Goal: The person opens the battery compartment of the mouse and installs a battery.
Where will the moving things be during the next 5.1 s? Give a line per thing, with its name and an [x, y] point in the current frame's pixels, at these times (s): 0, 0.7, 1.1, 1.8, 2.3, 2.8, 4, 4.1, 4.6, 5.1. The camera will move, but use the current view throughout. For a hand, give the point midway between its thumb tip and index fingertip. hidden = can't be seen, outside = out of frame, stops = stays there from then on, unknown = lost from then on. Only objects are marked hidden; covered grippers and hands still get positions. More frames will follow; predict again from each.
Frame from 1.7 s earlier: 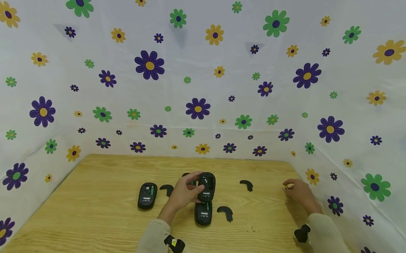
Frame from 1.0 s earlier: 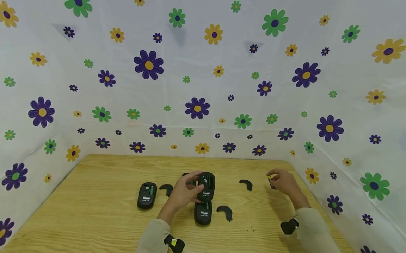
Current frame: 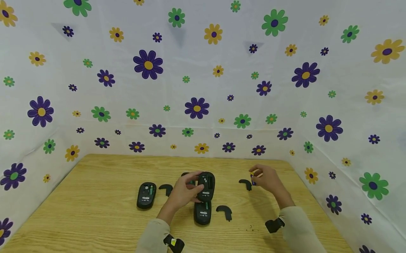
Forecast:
blue and yellow battery: [253, 180] [239, 176] [232, 177] [228, 178] [222, 179] [218, 179] [213, 180] [213, 180] [211, 183] [211, 183]
right hand: [250, 174] [236, 171] [230, 172] [226, 172] [220, 172] [217, 173] [212, 174] [211, 174] [210, 176] [211, 170]

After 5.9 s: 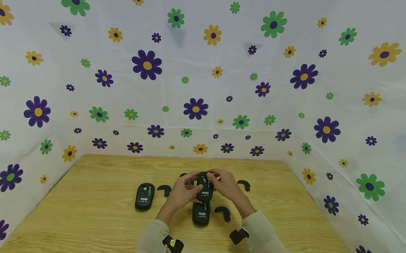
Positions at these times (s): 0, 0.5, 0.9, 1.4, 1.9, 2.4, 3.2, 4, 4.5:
black wireless mouse: [204, 187] [205, 187] [205, 188] [205, 188] [206, 187] [214, 179] [225, 181] [228, 184] hidden
blue and yellow battery: [210, 183] [210, 184] [211, 185] [211, 186] [211, 185] [219, 175] [229, 178] [231, 180] hidden
left hand: [205, 177] [205, 178] [205, 179] [205, 179] [206, 178] [213, 170] [224, 171] [226, 174] unknown
right hand: [208, 172] [208, 173] [208, 174] [209, 175] [210, 174] [219, 170] [230, 172] [232, 175] unknown

